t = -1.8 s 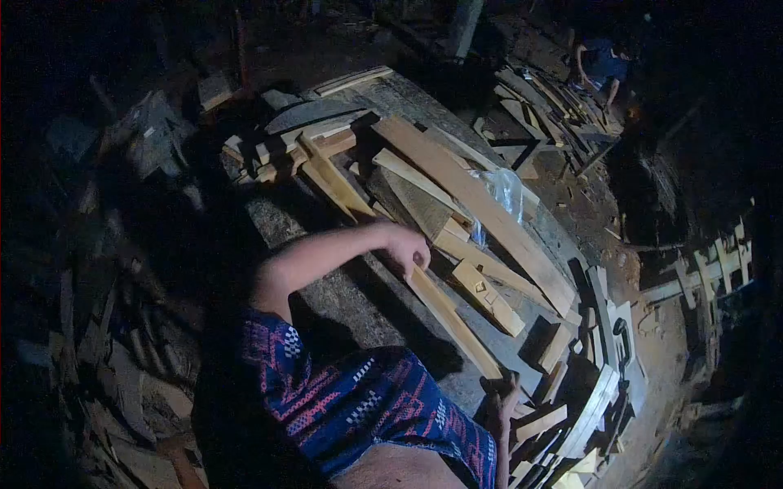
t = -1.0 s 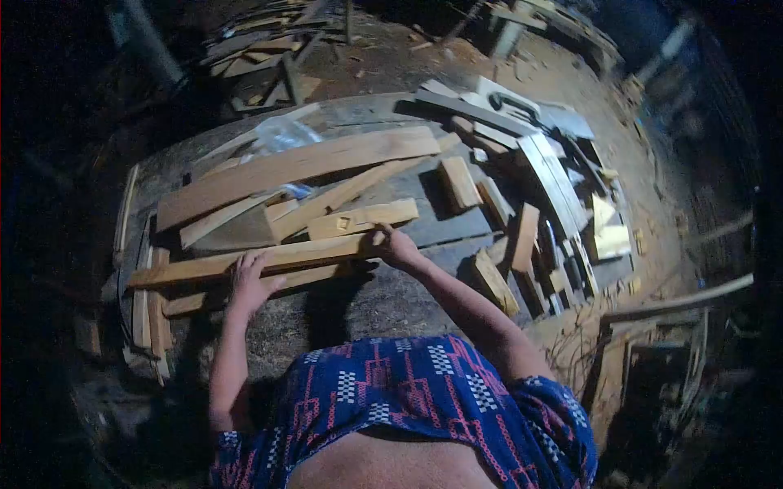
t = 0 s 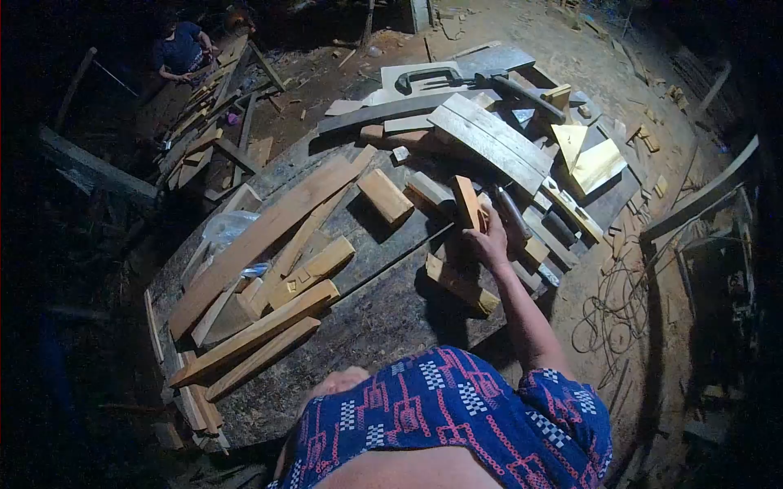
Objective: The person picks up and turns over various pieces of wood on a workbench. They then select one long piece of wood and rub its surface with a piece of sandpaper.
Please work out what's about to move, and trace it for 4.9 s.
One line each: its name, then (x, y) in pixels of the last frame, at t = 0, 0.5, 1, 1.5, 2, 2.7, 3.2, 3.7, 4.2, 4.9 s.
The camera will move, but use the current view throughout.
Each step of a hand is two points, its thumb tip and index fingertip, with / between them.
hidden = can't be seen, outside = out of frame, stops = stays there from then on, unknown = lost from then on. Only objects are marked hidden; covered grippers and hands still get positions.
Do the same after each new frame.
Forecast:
reddish-brown wood block: (470, 204) (447, 178) stops
long pale plank with one grey face: (485, 240) (485, 240) (487, 246) (482, 248) (455, 234) (429, 238) (380, 292) (379, 265) (386, 265) (380, 279)
yellowish sandpaper block: (461, 284) (461, 284) (461, 284) (461, 284) (461, 284) (461, 284) (461, 284) (461, 284) (450, 282) (476, 272)
left hand: (364, 385)/(379, 384) (391, 379)/(407, 383) (402, 360)/(418, 370) (369, 368)/(391, 382) (348, 356)/(378, 372) (389, 259)/(386, 243) (284, 288)/(290, 275) (319, 309)/(328, 307) (325, 299)/(347, 294) (311, 320)/(337, 314)
right hand: (466, 230)/(486, 204) (452, 217)/(451, 185) (488, 267)/(495, 238) (496, 263)/(503, 238) (487, 256)/(497, 235) (466, 260)/(447, 258) (444, 279)/(439, 268) (438, 275)/(436, 249) (471, 297)/(458, 272) (493, 286)/(488, 266)

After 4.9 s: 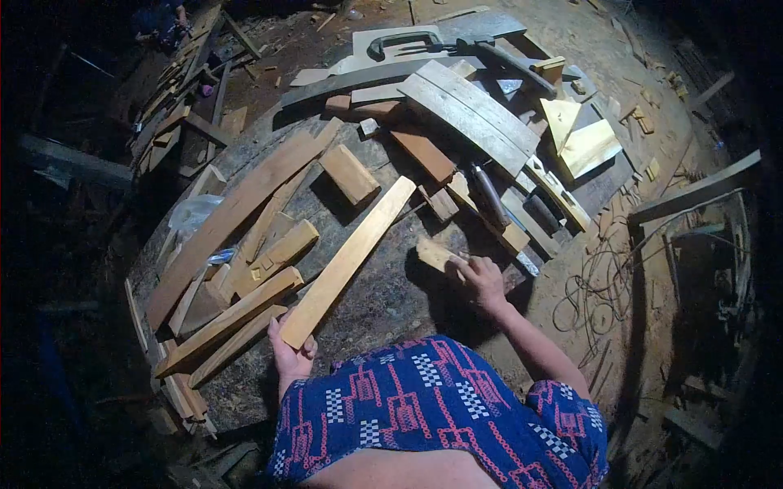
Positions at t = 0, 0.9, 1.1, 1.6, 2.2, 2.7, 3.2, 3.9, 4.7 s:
long pale plank with one grey face: (347, 262) (332, 281) (344, 282) (359, 276) (363, 255) (371, 240) (376, 255) (378, 252) (382, 239)
yellowish sandpaper block: (445, 262) (387, 200) (375, 217) (386, 196) (360, 214) (332, 288) (363, 203) (347, 251) (346, 283)
left hand: (268, 320)/(296, 310) (260, 323)/(308, 307) (313, 317)/(339, 320) (334, 324)/(361, 338) (341, 303)/(365, 305) (347, 310)/(367, 310) (371, 332)/(359, 307) (359, 318)/(363, 305) (360, 316)/(371, 309)
right hand: (464, 278)/(458, 258) (391, 211)/(406, 181) (377, 231)/(396, 199) (383, 208)/(399, 180) (365, 247)/(376, 213) (359, 321)/(348, 283) (372, 228)/(375, 194) (357, 276)/(364, 240) (362, 323)/(361, 285)

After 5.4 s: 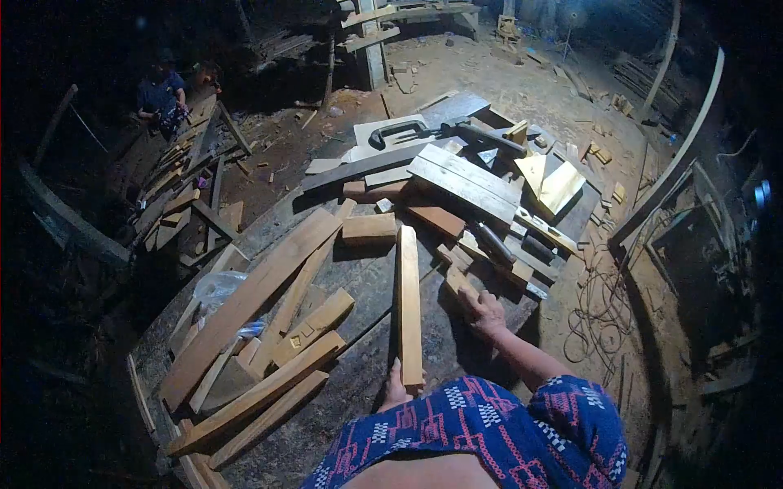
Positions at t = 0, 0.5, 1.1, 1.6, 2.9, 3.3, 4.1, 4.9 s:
yellowish sandpaper block: (462, 287) (466, 290) (402, 304) (388, 350) (404, 328) (410, 232) (398, 292) (399, 305)
left hand: (393, 360)/(418, 364) (397, 360)/(418, 362) (386, 365)/(408, 365) (388, 368)/(408, 367) (398, 372)/(400, 367) (397, 370)/(405, 366) stops
right hand: (468, 314)/(461, 292) (477, 314)/(468, 292) (422, 316)/(404, 304) (419, 354)/(397, 340) (415, 364)/(405, 331) (401, 263)/(409, 237) (410, 323)/(399, 294) (416, 331)/(400, 307)

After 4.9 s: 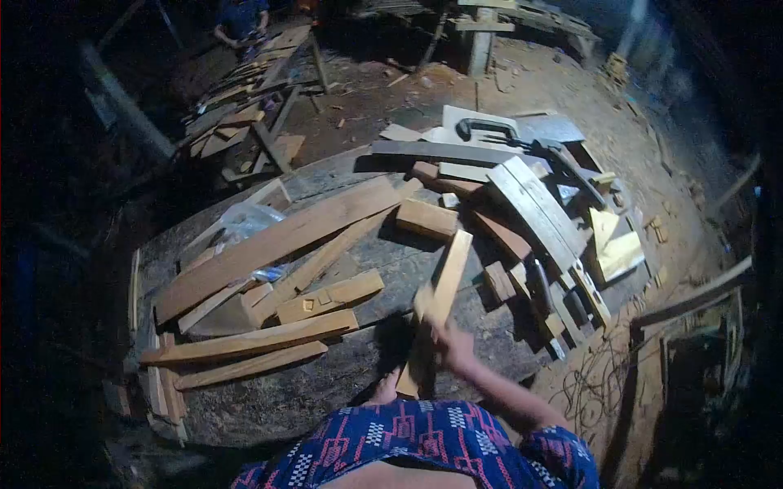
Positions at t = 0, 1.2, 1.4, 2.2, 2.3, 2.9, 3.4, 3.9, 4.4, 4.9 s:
long pale plank with one grey face: (438, 309) (432, 320) (435, 313) (434, 311) (432, 314) (422, 315) stops
yellowish sandpaper block: (428, 313) (464, 259) (437, 318) (449, 326) (474, 308) (443, 333) (461, 273) (480, 254) (393, 353) (400, 344)
left hand: (390, 368)/(406, 375) (405, 378)/(406, 372) (407, 383)/(407, 371) (393, 361)/(414, 370) (388, 359)/(407, 368) (386, 375)/(371, 355) (381, 376)/(366, 354) (385, 380)/(371, 360) (358, 370)/(373, 386) (355, 369)/(377, 393)
right hand: (434, 345)/(429, 315) (447, 289)/(461, 259) (438, 356)/(438, 321) (458, 361)/(453, 333) (474, 343)/(477, 312) (458, 373)/(453, 340) (465, 297)/(469, 284) (479, 276)/(480, 257) (433, 359)/(416, 343) (432, 356)/(415, 338)

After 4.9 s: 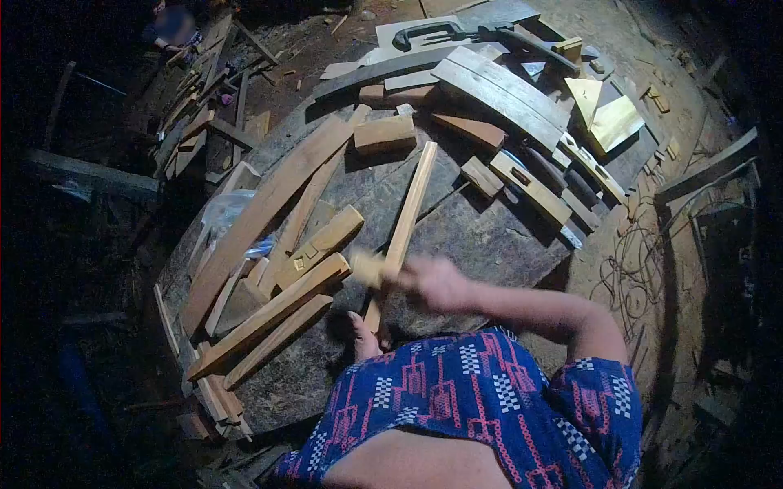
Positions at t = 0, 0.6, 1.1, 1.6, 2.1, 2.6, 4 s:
long pale plank with one grey face: (400, 238) (406, 250) (414, 249) (415, 248) (416, 242) (414, 245) (423, 232)
yellowish sandpaper block: (379, 273) (414, 193) (425, 174) (420, 207) (407, 271) (414, 223) (416, 259)
left hand: (350, 312)/(382, 330) (375, 308)/(399, 310) (395, 311)/(405, 309) (405, 323)/(398, 310) (402, 327)/(391, 305) (397, 321)/(391, 305) (404, 297)/(418, 309)
right hand: (420, 277)/(392, 262) (417, 231)/(416, 196) (416, 209)/(424, 178) (417, 246)/(422, 209) (417, 303)/(413, 261) (414, 260)/(419, 220) (415, 294)/(422, 255)

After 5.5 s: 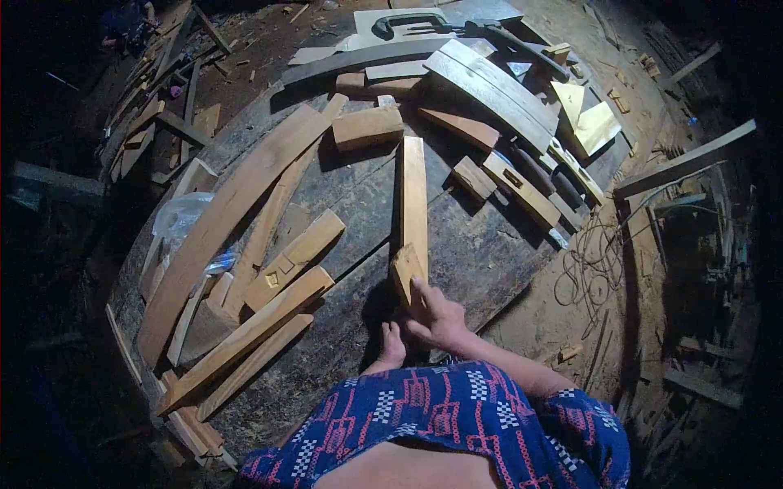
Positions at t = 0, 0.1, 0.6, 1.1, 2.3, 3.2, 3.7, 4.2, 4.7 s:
yellowish sandpaper block: (411, 279) (421, 231) (409, 274) (420, 186) (422, 196) (419, 166) (418, 172) (410, 274) (416, 243)
right hand: (411, 314)/(419, 269) (411, 267)/(424, 226) (408, 311)/(418, 267) (411, 223)/(426, 185) (410, 237)/(430, 197) (410, 205)/(426, 164) (409, 219)/(427, 176) (413, 307)/(421, 263) (412, 278)/(425, 233)

